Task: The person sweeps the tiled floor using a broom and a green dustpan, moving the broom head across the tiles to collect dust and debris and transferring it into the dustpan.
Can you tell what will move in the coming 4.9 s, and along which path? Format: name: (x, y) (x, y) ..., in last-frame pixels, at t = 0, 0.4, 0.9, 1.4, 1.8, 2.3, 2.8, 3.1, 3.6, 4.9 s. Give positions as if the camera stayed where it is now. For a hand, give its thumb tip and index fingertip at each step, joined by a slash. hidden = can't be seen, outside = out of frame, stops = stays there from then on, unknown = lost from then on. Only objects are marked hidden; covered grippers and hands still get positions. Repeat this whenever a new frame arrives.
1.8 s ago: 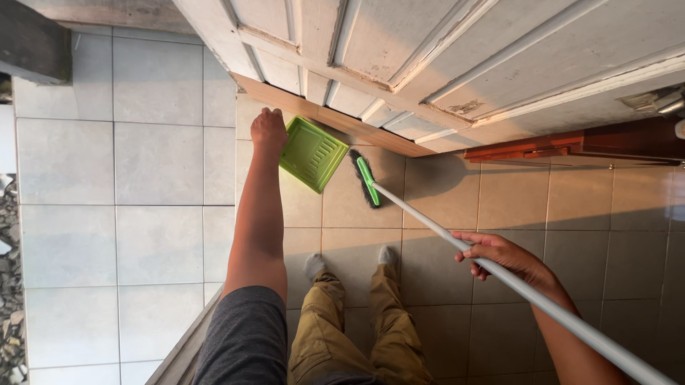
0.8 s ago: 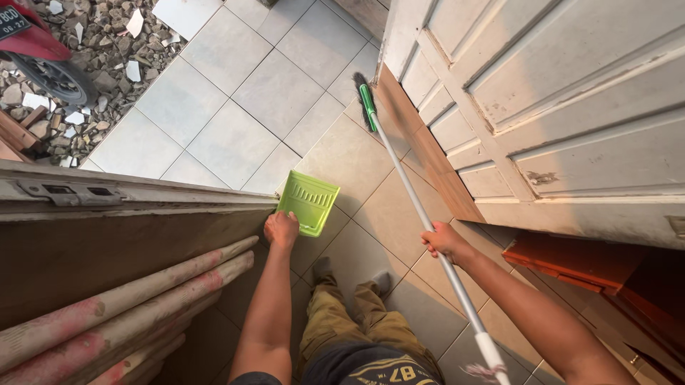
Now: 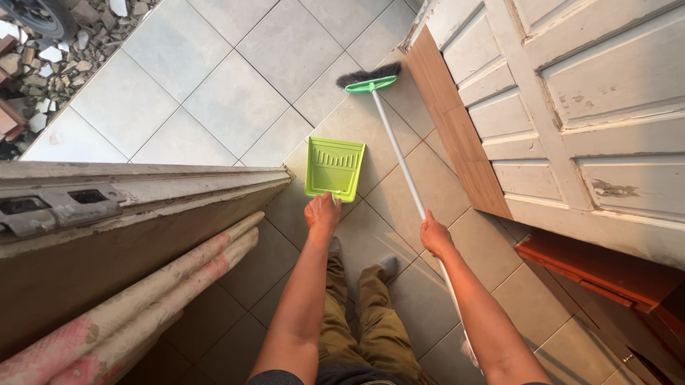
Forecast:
green broom with grey handle: (411, 185) (393, 268) (416, 163) (392, 270) (391, 174) (397, 269) (421, 198) (388, 299) (402, 208) (360, 276)
green long-handled dustpan: (334, 169) (323, 178) (332, 183) (324, 184) (324, 186) (323, 187) (349, 201) (332, 206) (326, 198) (332, 202)
left hand: (340, 201)/(329, 201) (331, 203)/(318, 204) (331, 209)/(322, 210) (328, 205)/(317, 207) (327, 211)/(316, 214) (328, 215)/(317, 219) (336, 234)/(325, 233) (331, 233)/(320, 232) (314, 231)/(306, 228) (312, 228)/(304, 222)
right hand: (426, 222)/(430, 211) (416, 324)/(419, 305) (431, 216)/(436, 202) (425, 348)/(427, 326) (410, 233)/(414, 218) (434, 341)/(435, 321) (435, 257)/(441, 242) (406, 373)/(412, 351) (402, 241)/(410, 224) (353, 321)/(364, 305)

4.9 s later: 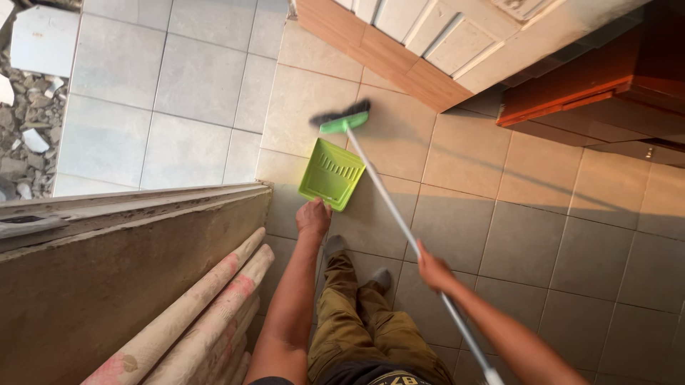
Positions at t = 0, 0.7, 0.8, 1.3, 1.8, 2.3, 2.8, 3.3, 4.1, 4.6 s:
green broom with grey handle: (398, 218) (437, 209) (423, 209) (379, 255) (383, 212) (386, 233) (378, 125) (457, 193) (459, 177) (402, 147)
green long-handled dustpan: (331, 175) (335, 175) (337, 172) (328, 164) (316, 179) (313, 181) (341, 183) (356, 180) (371, 193) (384, 198)
left hand: (329, 206)/(320, 207) (322, 201)/(313, 199) (323, 201)/(313, 199) (321, 193)/(312, 191) (324, 210)/(316, 215) (319, 207)/(310, 214) (358, 205)/(349, 214) (374, 192)/(370, 204) (395, 189)/(395, 199) (408, 198)/(409, 208)
right hand: (420, 258)/(421, 239) (446, 247)/(449, 231) (434, 247)/(439, 233) (408, 325)/(411, 303) (393, 256)/(399, 236) (431, 303)/(429, 278) (416, 165)/(414, 149) (540, 222)/(523, 202) (537, 189)/(516, 173) (468, 149)/(451, 138)

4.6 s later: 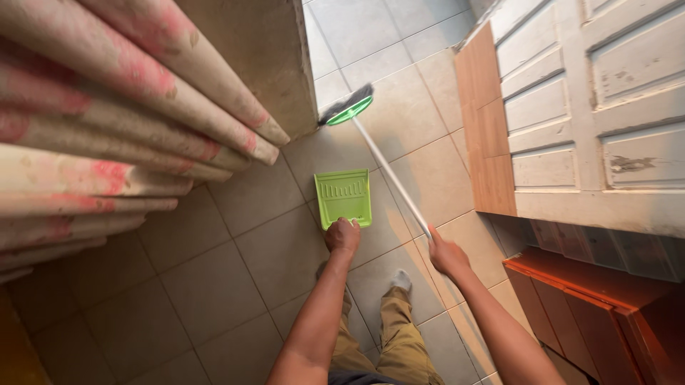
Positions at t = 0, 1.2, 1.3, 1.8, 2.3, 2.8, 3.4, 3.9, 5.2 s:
green broom with grey handle: (398, 184) (372, 228) (390, 250) (437, 244) (425, 207) (473, 307) (497, 165) (497, 94) outside
green long-handled dustpan: (344, 199) (337, 221) (339, 221) (346, 217) (362, 214) (372, 209) (391, 128) (383, 68) (356, 57)
left hand: (356, 219)/(346, 227) (355, 244)/(350, 252) (354, 243)/(348, 251) (366, 244)/(357, 248) (380, 243)/(372, 247) (393, 235)/(382, 240) (401, 132)/(388, 136) (382, 50)/(371, 54) (345, 5)/outside
right hand: (427, 240)/(428, 222) (412, 272)/(407, 251) (435, 298)/(428, 275) (500, 308)/(494, 288) (452, 255)/(453, 236) (527, 361)/(526, 334) (519, 233)/(522, 213) (523, 157)/(524, 146) (469, 7)/(473, 18)

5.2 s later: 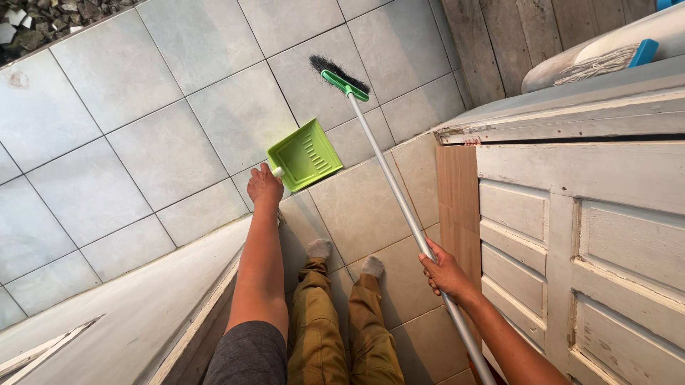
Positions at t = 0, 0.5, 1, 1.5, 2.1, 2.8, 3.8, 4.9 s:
green broom with grey handle: (407, 214) (395, 239) outside outside outside outside outside outside
green long-handled dustpan: (303, 157) (327, 163) stops
left hand: (277, 179)/(265, 168) (344, 234)/(340, 218) outside outside outside outside outside outside
right hand: (418, 256)/(424, 239) (396, 260)/(392, 249) outside/(408, 373) outside outside outside outside outside

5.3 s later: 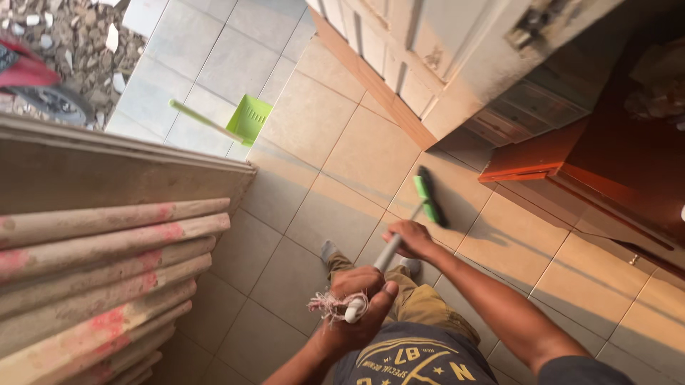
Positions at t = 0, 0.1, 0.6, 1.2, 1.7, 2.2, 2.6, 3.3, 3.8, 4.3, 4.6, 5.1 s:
green broom with grey handle: (390, 251) (360, 233) (339, 252) (210, 202) (269, 172) (227, 156) (209, 134) (171, 271) (178, 241) (240, 197) (238, 181) (280, 130)
left hand: (390, 284)/(374, 296) (369, 276)/(353, 289) (302, 264)/(292, 273) (131, 249)/(129, 257) (205, 183)/(197, 197) (148, 114)/(151, 136) (188, 147)/(171, 161) (148, 254)/(145, 262) (125, 278)/(122, 292) (195, 215)/(184, 229) (210, 209)/(205, 222) (261, 151)/(252, 161)
right hand: (386, 235)/(393, 235) (353, 216)/(364, 220) (351, 253)/(359, 254) (248, 182)/(262, 186) (293, 176)/(304, 178) (255, 170)/(261, 171) (228, 128)/(240, 135) (195, 279)/(193, 280) (219, 238)/(215, 235) (275, 199)/(274, 196) (263, 179)/(266, 182) (295, 133)/(299, 133)

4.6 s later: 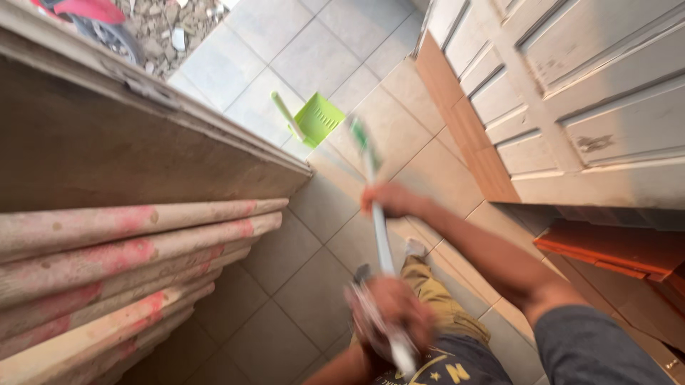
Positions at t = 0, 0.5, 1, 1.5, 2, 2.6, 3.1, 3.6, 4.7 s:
green broom with grey handle: (380, 227) (432, 187) (481, 212) (438, 171) (394, 120) (359, 106) (374, 61) (510, 220) (630, 227)
white panelled wooden door: (557, 96) (557, 96) (557, 96) (557, 96) (557, 96) (557, 96) (557, 96) (557, 96) (587, 33)
left hand: (430, 305)/(415, 312) (469, 242)/(460, 251) (545, 222)/(524, 230) (508, 233)/(471, 231) (415, 116)/(381, 117) (363, 49)/(347, 61) (434, 104)/(408, 98) outside outside
right hand: (368, 209)/(368, 212) (412, 173)/(415, 174) (443, 211)/(450, 218) (408, 156)/(418, 161) (380, 127)/(388, 139) (352, 128)/(358, 137) (354, 71)/(363, 64) (474, 188)/(465, 180) (594, 208)/(580, 214)

